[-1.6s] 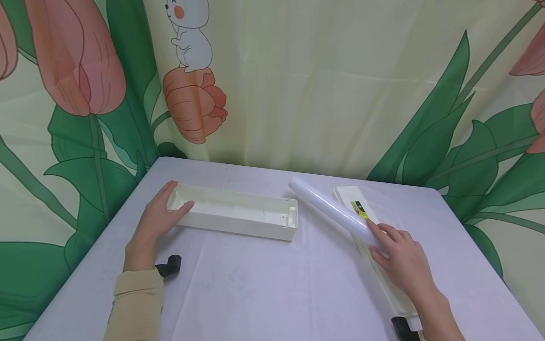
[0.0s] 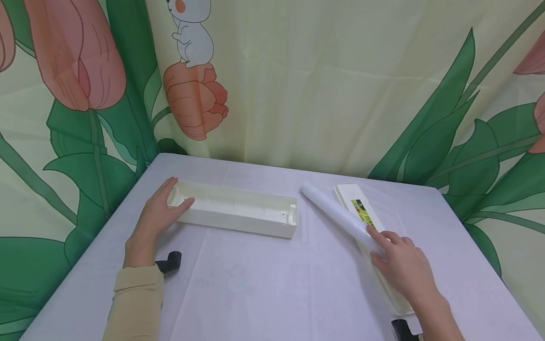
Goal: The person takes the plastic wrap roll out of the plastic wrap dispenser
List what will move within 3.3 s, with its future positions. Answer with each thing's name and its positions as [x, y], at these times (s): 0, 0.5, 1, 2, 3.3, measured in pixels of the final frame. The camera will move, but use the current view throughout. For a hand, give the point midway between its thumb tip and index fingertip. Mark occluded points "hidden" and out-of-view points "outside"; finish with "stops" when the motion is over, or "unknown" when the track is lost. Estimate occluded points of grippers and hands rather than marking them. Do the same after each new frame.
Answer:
plastic wrap roll: [347, 223] [343, 228] [338, 232] [331, 238] [331, 239]
right hand: [374, 243] [366, 249] [357, 253] [346, 261] [347, 265]

